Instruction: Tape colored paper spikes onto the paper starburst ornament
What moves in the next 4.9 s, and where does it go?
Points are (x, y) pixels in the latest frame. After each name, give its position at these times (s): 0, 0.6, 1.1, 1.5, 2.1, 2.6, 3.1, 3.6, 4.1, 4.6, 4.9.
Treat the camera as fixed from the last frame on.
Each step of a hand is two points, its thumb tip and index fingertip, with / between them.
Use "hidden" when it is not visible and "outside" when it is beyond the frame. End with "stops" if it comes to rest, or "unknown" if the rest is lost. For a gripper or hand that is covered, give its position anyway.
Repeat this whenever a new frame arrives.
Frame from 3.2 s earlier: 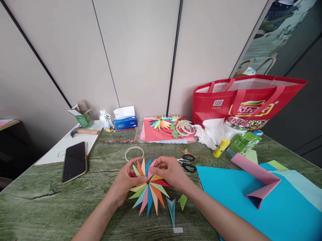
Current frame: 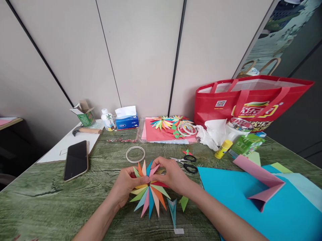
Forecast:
multicolored paper starburst ornament: (149, 185) (150, 189) (150, 190) (147, 180) (152, 182) (147, 177) (142, 170) (150, 184) (152, 186) stops
light blue paper spike: (173, 211) (173, 211) (173, 211) (173, 211) (173, 211) (173, 211) (172, 197) (160, 162) (156, 166) (156, 167) (156, 169)
pink paper spike: (154, 171) (156, 173) (156, 172) (150, 163) (148, 167) (142, 162) (136, 157) (148, 167) stops
left hand: (151, 180)/(147, 176) (154, 185)/(148, 177) (154, 183)/(147, 179) (149, 173)/(144, 170) (152, 179)/(145, 182) (146, 171)/(142, 173) (142, 166)/(136, 170) (151, 179)/(145, 180) (152, 180)/(144, 182) (152, 180)/(146, 182) (153, 181)/(147, 183)
right hand: (149, 180)/(153, 172) (151, 175)/(149, 169) (150, 176)/(151, 165) (152, 183)/(154, 157) (156, 179)/(154, 161) (184, 205)/(173, 196) (174, 203)/(172, 202) (158, 168)/(160, 165) (156, 169)/(156, 163) (156, 170)/(154, 165) (156, 173)/(152, 166)

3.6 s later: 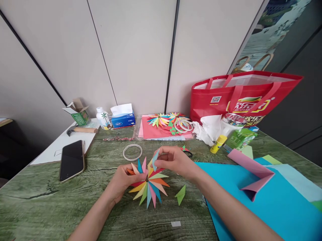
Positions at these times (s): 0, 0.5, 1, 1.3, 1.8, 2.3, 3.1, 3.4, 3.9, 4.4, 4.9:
light blue paper spike: (155, 159) (152, 163) (152, 165) (152, 166) (151, 168) (151, 170) (148, 169) (148, 169) (148, 167) stops
right hand: (154, 165)/(156, 162) (153, 167)/(152, 160) (153, 167)/(150, 162) (152, 170)/(149, 164) (152, 174)/(148, 166) (154, 177)/(149, 170) (150, 179)/(147, 166) (151, 177)/(147, 166) (148, 176)/(144, 160) (145, 175)/(145, 159) (149, 174)/(146, 170)

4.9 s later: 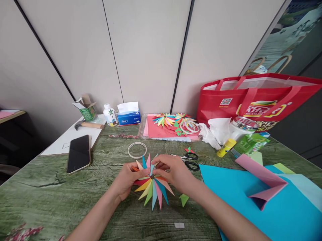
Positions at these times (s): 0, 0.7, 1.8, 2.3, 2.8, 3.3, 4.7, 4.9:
left hand: (151, 171)/(148, 174) (150, 170)/(147, 173) (152, 173)/(146, 176) (153, 173)/(147, 177) (154, 173)/(145, 178) (154, 174)/(144, 179) (155, 175)/(143, 181) (156, 176)/(146, 181)
right hand: (155, 172)/(153, 168) (155, 170)/(154, 176) (153, 172)/(158, 175) (153, 171)/(156, 175) (153, 171)/(157, 175) (154, 171)/(157, 173) (156, 173)/(159, 174) (158, 173)/(160, 172)

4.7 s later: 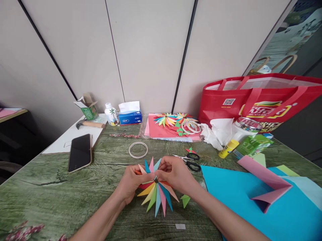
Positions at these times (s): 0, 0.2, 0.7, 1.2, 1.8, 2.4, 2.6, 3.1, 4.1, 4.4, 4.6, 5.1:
multicolored paper starburst ornament: (156, 183) (158, 183) (157, 185) (156, 183) (156, 183) (156, 183) (156, 184) (156, 184) (156, 190) stops
left hand: (156, 175)/(144, 181) (157, 177)/(147, 181) (157, 180)/(152, 182) (156, 178)/(153, 177) (158, 182)/(153, 180) (156, 181)/(153, 177) (156, 180)/(153, 177) (156, 180)/(153, 178) (155, 182)/(156, 179) stops
right hand: (157, 174)/(160, 174) (159, 174)/(161, 173) (157, 176)/(158, 171) (159, 174)/(156, 177) (157, 177)/(156, 178) (158, 175)/(156, 179) (159, 174)/(157, 179) (159, 175)/(157, 178) (158, 178)/(154, 181) (157, 182)/(155, 184) (158, 182)/(156, 184) (158, 182)/(158, 184)

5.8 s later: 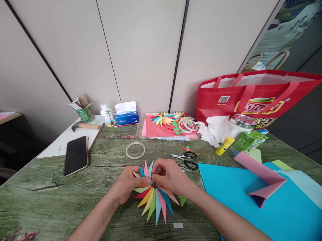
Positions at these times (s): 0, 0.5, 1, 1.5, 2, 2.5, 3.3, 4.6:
right hand: (156, 178)/(153, 178) (156, 177)/(152, 180) (156, 179)/(153, 186) (154, 178)/(153, 185) (154, 179)/(154, 186) (154, 179)/(154, 186) (155, 181)/(157, 184) (160, 184)/(160, 187)

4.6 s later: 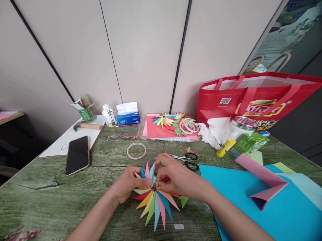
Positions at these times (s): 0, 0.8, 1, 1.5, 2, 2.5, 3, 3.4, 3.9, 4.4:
multicolored paper starburst ornament: (154, 190) (153, 194) (152, 189) (149, 177) (152, 182) stops
light blue paper spike: (152, 171) (152, 174) (150, 170) (145, 161) (149, 165) stops
green paper spike: (184, 201) (184, 201) (184, 201) (185, 189) (165, 167) (160, 171) (167, 162) (173, 156) (169, 161) (160, 164)
pink paper spike: (147, 170) (147, 172) (145, 168) (140, 161) (144, 165) stops
left hand: (154, 184)/(151, 182) (152, 186)/(150, 182) (152, 182)/(150, 179) (148, 171)/(145, 170) (152, 176)/(148, 176) stops
right hand: (161, 184)/(161, 188) (202, 210)/(192, 211) (190, 192)/(186, 190) (179, 181)/(177, 177) (165, 160)/(166, 161) (162, 168)/(161, 170) (162, 170)/(162, 171) (165, 163)/(168, 160) (164, 168)/(163, 164) (159, 171)/(159, 162)

